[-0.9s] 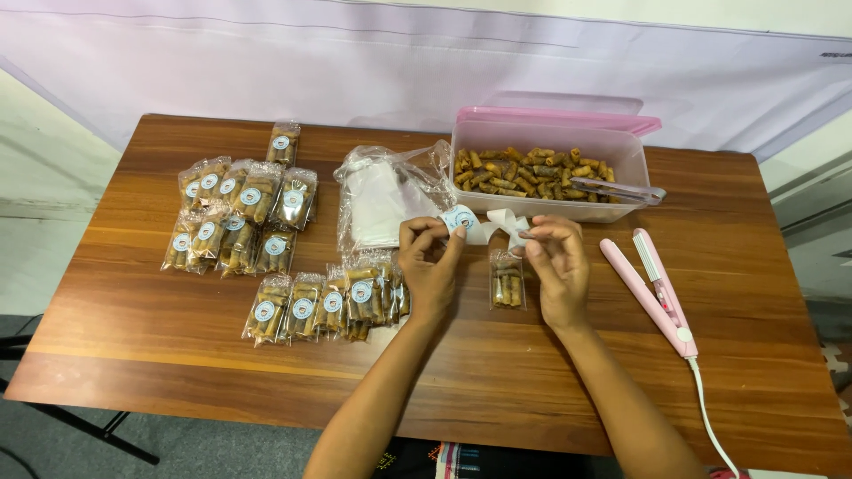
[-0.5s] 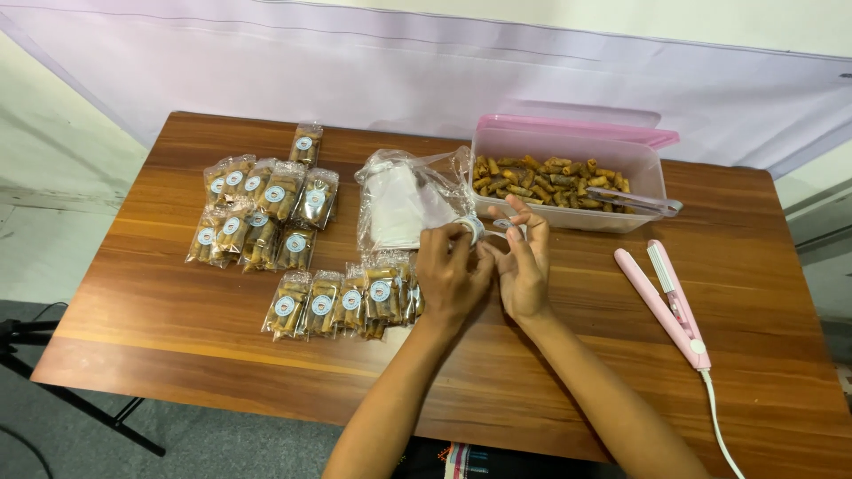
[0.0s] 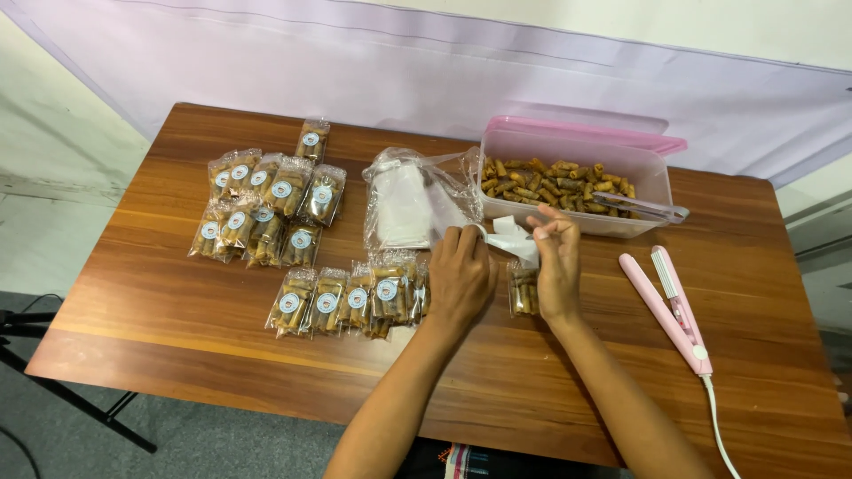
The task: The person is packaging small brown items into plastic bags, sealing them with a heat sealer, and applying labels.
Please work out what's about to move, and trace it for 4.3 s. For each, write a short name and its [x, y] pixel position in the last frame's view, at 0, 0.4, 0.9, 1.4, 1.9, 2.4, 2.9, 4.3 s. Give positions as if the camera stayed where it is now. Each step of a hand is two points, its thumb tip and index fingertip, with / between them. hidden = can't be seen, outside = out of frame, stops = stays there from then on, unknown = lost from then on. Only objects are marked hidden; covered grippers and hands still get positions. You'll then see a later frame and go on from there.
small clear bag of brown snacks: [523, 290] [523, 290] [523, 290] [537, 295] [537, 296] [534, 297] [535, 297] [355, 290]
round light blue sticker: hidden hidden [542, 260] [545, 276] [530, 290] [530, 292] [528, 293] [360, 282]
left hand: [484, 255]/[479, 252] [479, 257]/[476, 249] [494, 260]/[492, 245] [521, 284]/[505, 268] [519, 282]/[509, 270] [519, 281]/[509, 271] [517, 284]/[512, 274] [339, 304]/[335, 290]
right hand: [539, 228]/[542, 233] [502, 215]/[502, 219] [545, 257]/[546, 246] [554, 271]/[554, 260] [537, 287]/[538, 278] [542, 294]/[540, 282] [551, 285]/[551, 276] [368, 298]/[356, 276]

